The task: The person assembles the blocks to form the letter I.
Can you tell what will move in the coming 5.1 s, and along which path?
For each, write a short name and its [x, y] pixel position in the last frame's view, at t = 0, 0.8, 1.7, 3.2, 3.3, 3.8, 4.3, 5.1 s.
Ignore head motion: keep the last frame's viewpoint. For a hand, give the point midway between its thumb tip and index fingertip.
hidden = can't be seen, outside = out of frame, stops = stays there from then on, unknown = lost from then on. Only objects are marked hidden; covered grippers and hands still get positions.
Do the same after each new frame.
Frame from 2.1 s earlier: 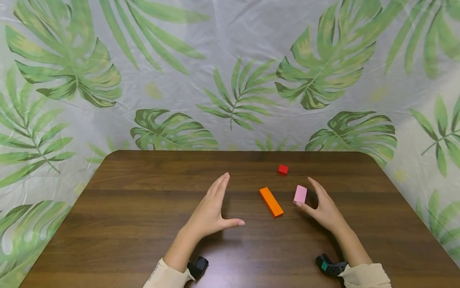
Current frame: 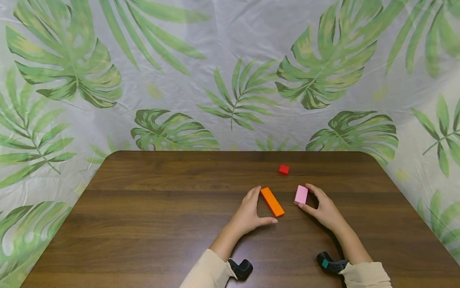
long orange block: [272, 202] [272, 202] [272, 204] [259, 204] [256, 205] [248, 205] [242, 207] [242, 207]
left hand: [271, 201] [272, 201] [271, 202] [258, 203] [256, 203] [248, 204] [242, 204] [241, 205]

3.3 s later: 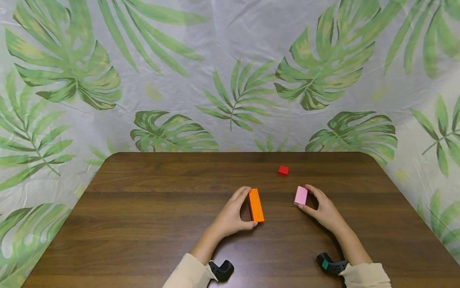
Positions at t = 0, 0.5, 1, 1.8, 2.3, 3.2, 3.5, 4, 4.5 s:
long orange block: [256, 206] [248, 206] [241, 208] stops
pink block: [301, 196] [301, 196] [301, 196] [301, 196] [301, 196] [300, 195] [297, 194] [290, 195] [282, 199]
left hand: [256, 203] [248, 205] [241, 205] stops

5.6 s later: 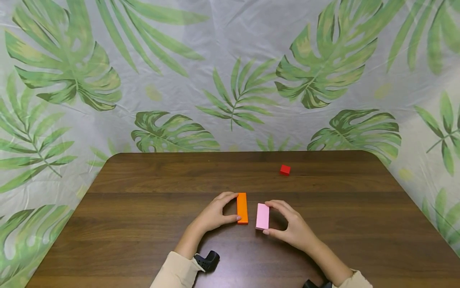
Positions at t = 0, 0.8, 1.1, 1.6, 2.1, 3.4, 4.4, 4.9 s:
pink block: [262, 217] [252, 232] [249, 236] [247, 241] [246, 241] [244, 237] stops
right hand: [267, 217] [256, 232] [253, 236] [251, 241] [250, 244] [249, 238] [248, 236] [250, 229]

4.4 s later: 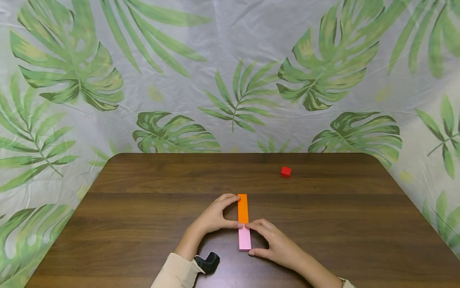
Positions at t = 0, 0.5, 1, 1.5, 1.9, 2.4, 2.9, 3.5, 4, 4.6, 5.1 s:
right hand: [249, 237] [251, 230] [258, 215] [267, 194] [274, 181] [284, 171] [288, 169] [289, 171] [289, 173] [288, 173] [285, 172]

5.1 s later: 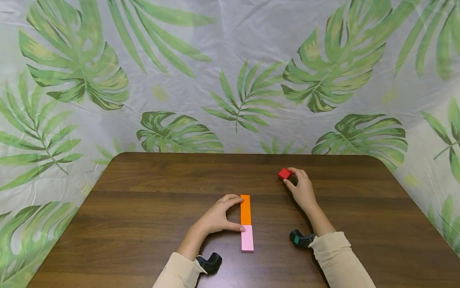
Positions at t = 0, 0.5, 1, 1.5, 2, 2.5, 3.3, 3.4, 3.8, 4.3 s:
small red cube: [284, 174] [276, 173] [268, 175] [260, 178] [253, 181] [247, 183] stops
right hand: [288, 174] [280, 174] [272, 175] [264, 177] [258, 179] [252, 181] [249, 183] [249, 183] [249, 184] [250, 178]

